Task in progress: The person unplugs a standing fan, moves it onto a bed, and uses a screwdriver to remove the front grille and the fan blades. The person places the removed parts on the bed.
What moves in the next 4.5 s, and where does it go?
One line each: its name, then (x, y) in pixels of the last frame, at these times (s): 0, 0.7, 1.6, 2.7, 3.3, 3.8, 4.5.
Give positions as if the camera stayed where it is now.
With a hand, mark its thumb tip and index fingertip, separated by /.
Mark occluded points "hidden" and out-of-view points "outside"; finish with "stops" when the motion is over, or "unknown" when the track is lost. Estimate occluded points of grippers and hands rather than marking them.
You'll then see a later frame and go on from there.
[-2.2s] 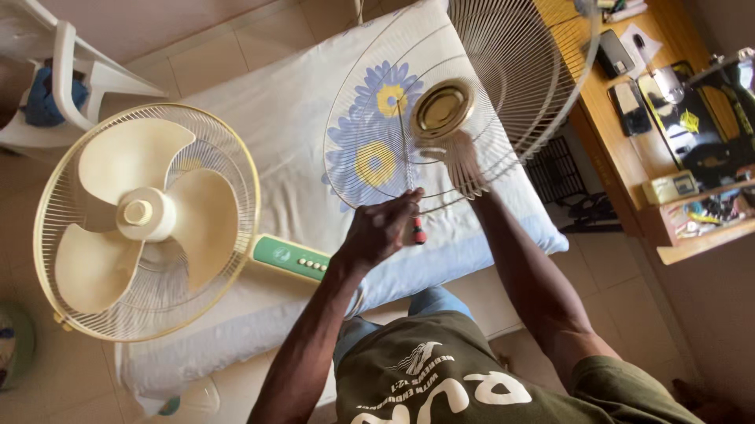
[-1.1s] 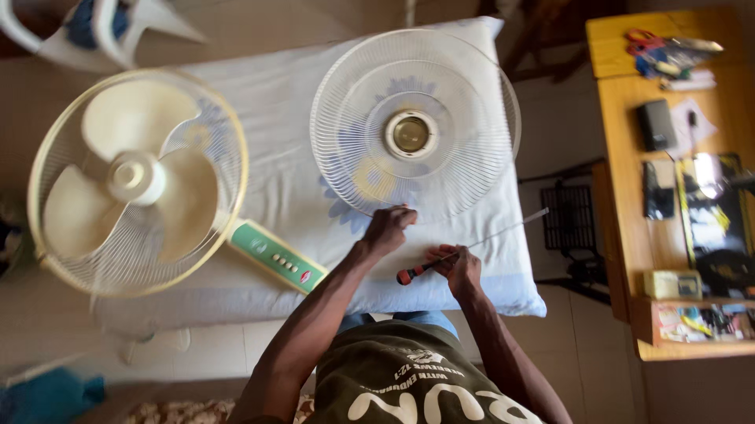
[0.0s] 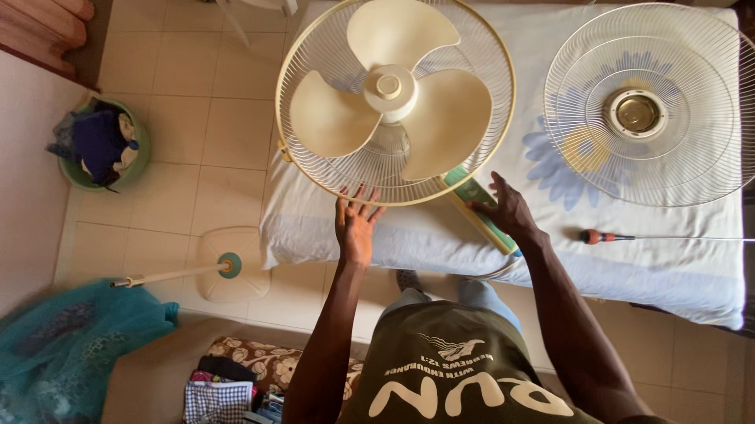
fan body with rear grille and green control panel: (395, 104) (385, 95) (376, 105) stops
cream three-blade fan propeller: (390, 91) (390, 91) (390, 91) (367, 94) stops
small cream blade cap: (388, 86) (388, 86) (388, 86) (367, 91) stops
left hand: (354, 212)/(349, 184) (282, 127)/(296, 121) (273, 98)/(247, 75) (364, 116)/(339, 67) (368, 117)/(339, 76) (368, 119)/(342, 75) (359, 117)/(333, 78)
right hand: (470, 205)/(494, 172) (399, 228)/(411, 202) (351, 152)/(358, 153) (355, 103)/(373, 78) (353, 104)/(376, 81) (355, 101)/(373, 80) (351, 90)/(360, 78)

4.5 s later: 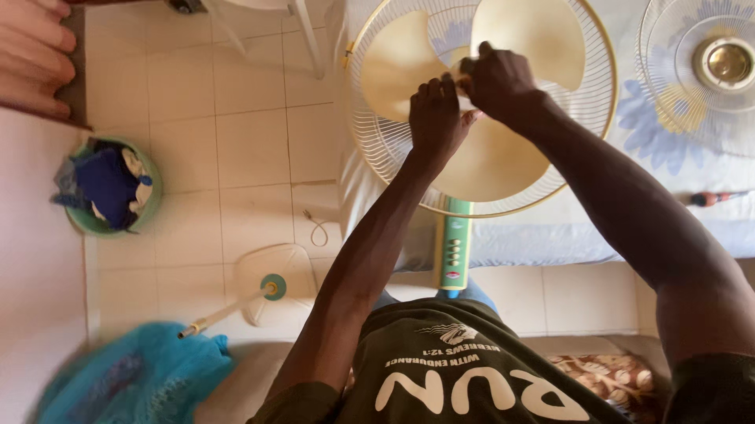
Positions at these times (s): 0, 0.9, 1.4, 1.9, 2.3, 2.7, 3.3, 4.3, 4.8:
cream three-blade fan propeller: (467, 87) (478, 82) (479, 88) (474, 78) stops
small cream blade cap: (466, 82) (477, 74) (478, 84) (484, 82) (481, 67) outside outside outside outside
left hand: (477, 115)/(447, 76) (436, 132)/(447, 94) (441, 142)/(451, 93) (377, 121)/(400, 86) (302, 39)/(321, 12) outside outside outside outside
right hand: (462, 86)/(469, 71) (478, 85)/(471, 68) (470, 77)/(492, 78) (458, 79)/(477, 72) (471, 40)/(480, 52) outside outside outside outside

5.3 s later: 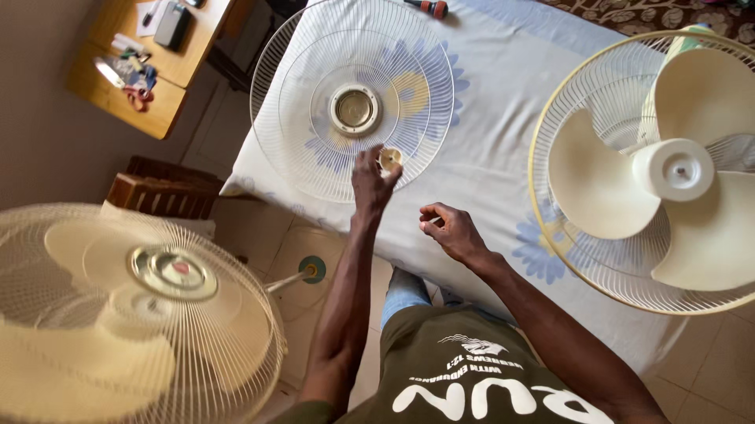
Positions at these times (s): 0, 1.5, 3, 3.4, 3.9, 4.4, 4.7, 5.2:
cream three-blade fan propeller: (679, 171) (679, 171) (686, 169) (690, 166) (696, 169) (700, 170) (696, 169) (690, 169)
small cream blade cap: (389, 159) (428, 213) stops
left hand: (401, 169)/(383, 149) (435, 221)/(430, 196) (667, 204)/(679, 137) (664, 200)/(691, 134) (665, 192)/(710, 170) (673, 191)/(716, 172) (688, 216)/(700, 202) (679, 223)/(657, 197)
right hand: (423, 224)/(423, 212) (443, 216)/(441, 208) (671, 217)/(735, 145) (670, 206)/(740, 149) (665, 208)/(753, 146) (669, 201)/(753, 155) (708, 184)/(745, 164) (713, 178)/(741, 167)

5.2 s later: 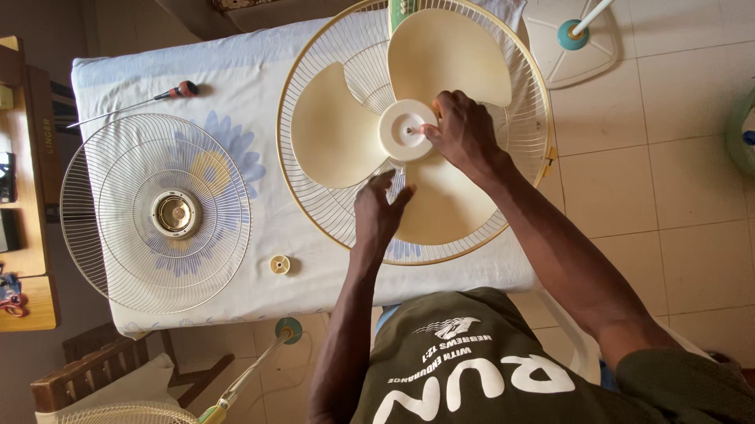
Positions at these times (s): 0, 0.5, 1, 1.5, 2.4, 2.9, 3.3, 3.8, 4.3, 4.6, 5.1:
cream three-blade fan propeller: (408, 130) (409, 130) (408, 130) (405, 121) (230, 292) (271, 326) (347, 273) (367, 269) (349, 248) stops
left hand: (414, 186)/(395, 169) (403, 129)/(374, 114) (407, 134)/(391, 127) (403, 126)/(383, 113) (220, 276)/(212, 283) (265, 320)/(248, 326) (333, 313)/(316, 289) (326, 295)/(299, 278) (309, 279)/(284, 259) (331, 297)/(313, 273) (351, 312)/(351, 307)
right hand: (422, 130)/(436, 108) (415, 120)/(419, 100) (415, 126)/(418, 102) (414, 117)/(417, 92) (351, 266)/(352, 257) (357, 321)/(353, 311) (421, 305)/(419, 291) (445, 278)/(442, 268) (423, 254)/(426, 244) (422, 253)/(435, 249) (442, 278)/(447, 270)

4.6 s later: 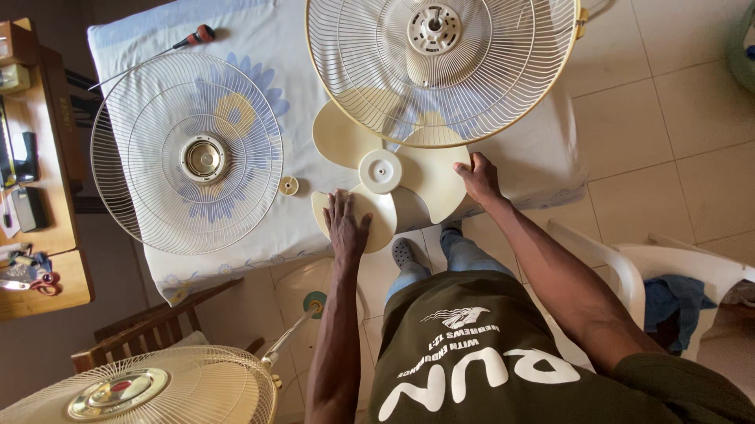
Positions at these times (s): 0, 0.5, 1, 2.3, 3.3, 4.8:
left hand: (370, 216)/(350, 194) (396, 216)/(395, 212) (452, 181)/(450, 180) (523, 70)/(481, 32) (522, 58)/(481, 30) outside/(435, 41)
right hand: (455, 166)/(468, 162) (480, 183)/(484, 175) (562, 105)/(564, 103) (456, 36)/(443, 17) (446, 38)/(431, 28) (457, 30)/(440, 18)

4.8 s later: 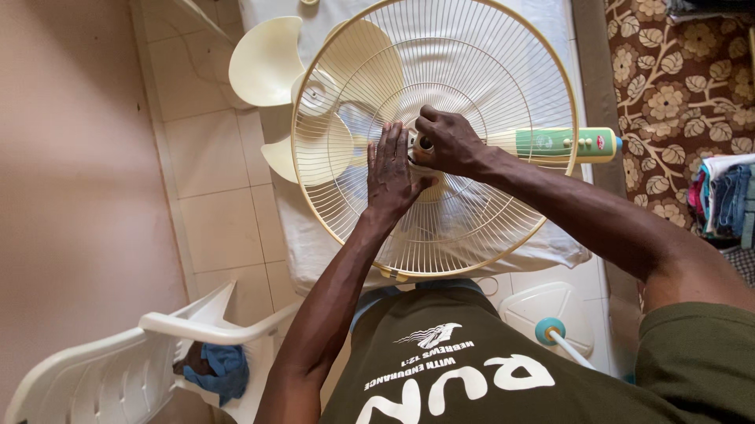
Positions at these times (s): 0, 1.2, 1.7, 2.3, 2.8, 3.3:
left hand: (440, 182)/(404, 129) (433, 171)/(419, 127) (429, 167)/(420, 128) (442, 169)/(419, 128) (443, 167)/(416, 130) (450, 176)/(397, 139)
right hand: (414, 153)/(426, 135) (414, 149)/(423, 132) (415, 156)/(423, 135) (418, 160)/(420, 133) (420, 163)/(420, 142) (433, 160)/(417, 153)

